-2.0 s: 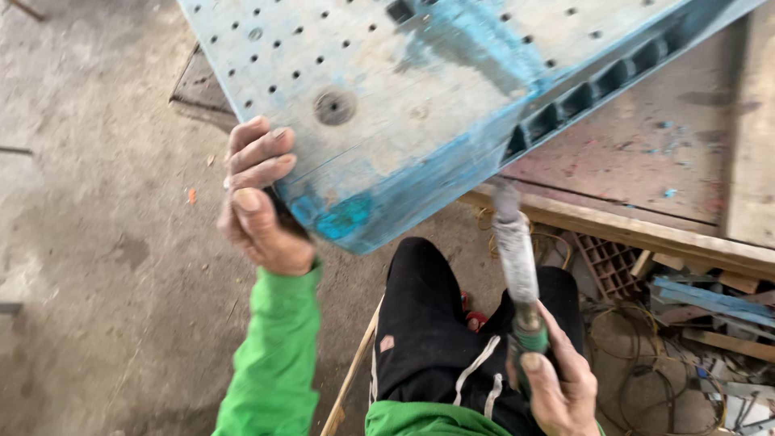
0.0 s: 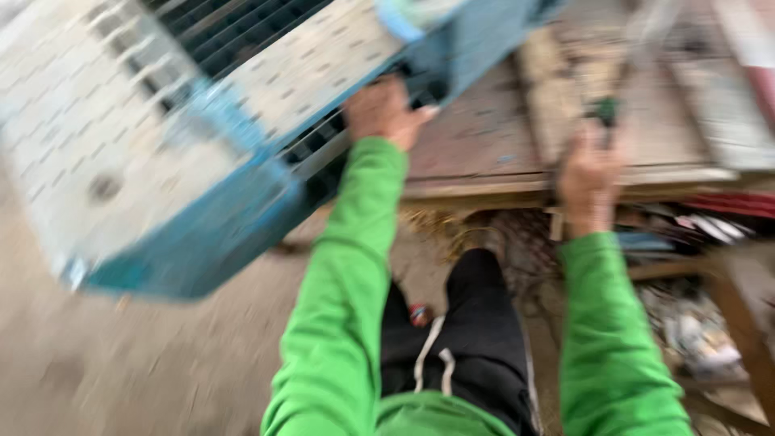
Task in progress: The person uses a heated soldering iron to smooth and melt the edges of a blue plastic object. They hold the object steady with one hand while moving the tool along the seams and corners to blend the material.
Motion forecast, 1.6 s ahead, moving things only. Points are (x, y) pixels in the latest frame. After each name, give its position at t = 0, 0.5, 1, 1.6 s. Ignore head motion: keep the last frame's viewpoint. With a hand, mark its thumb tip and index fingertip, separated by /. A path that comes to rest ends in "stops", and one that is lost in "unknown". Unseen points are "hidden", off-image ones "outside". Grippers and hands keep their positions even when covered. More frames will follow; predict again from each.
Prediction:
blue plastic pallet: (242, 97) (271, 149) (227, 200) (227, 200)
soldering iron with green and black handle: (612, 91) (554, 228) (507, 341) (372, 316)
left hand: (436, 116)/(392, 104) (412, 166)/(362, 139) (279, 298)/(247, 282) (226, 331)/(206, 329)

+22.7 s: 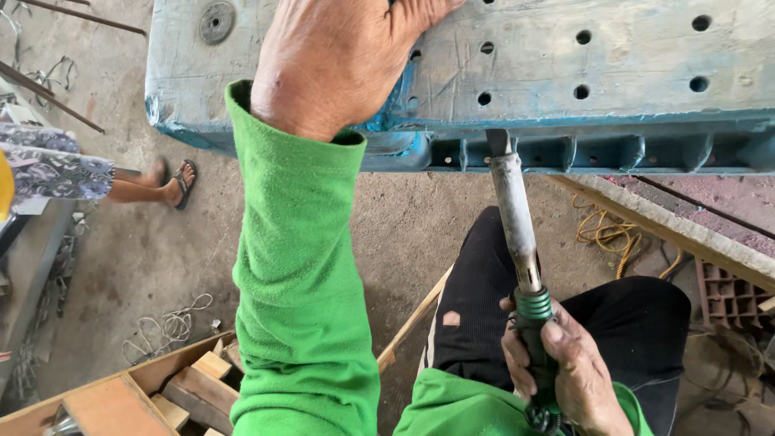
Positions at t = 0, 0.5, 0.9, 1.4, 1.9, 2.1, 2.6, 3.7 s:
soldering iron with green and black handle: (528, 276) (520, 258) (516, 261) (521, 256) (531, 255) (528, 260) (528, 281) (531, 263)
right hand: (550, 338)/(510, 302) (557, 308)/(515, 268) (563, 293)/(515, 262) (567, 283)/(519, 258) (572, 277)/(556, 301) (574, 282)/(556, 309) (574, 305)/(530, 284) (570, 283)/(556, 314)

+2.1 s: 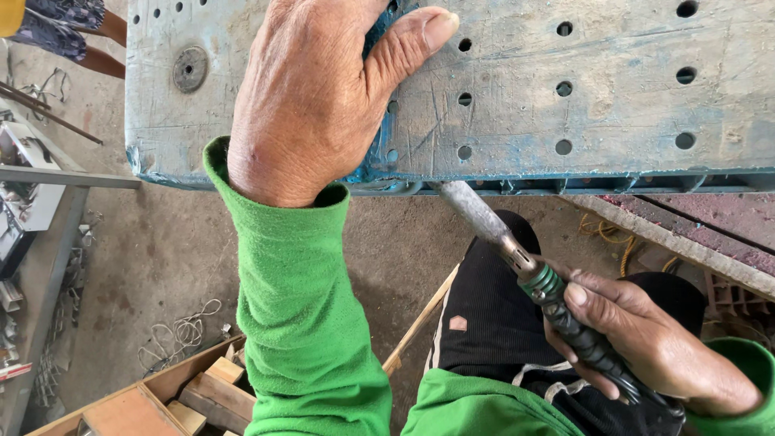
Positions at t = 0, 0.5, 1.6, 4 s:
soldering iron with green and black handle: (526, 266) (525, 290) (529, 269) (519, 304)
right hand: (573, 289)/(557, 315) (572, 317)/(529, 291) (569, 290)/(558, 321) (560, 338)/(517, 296)

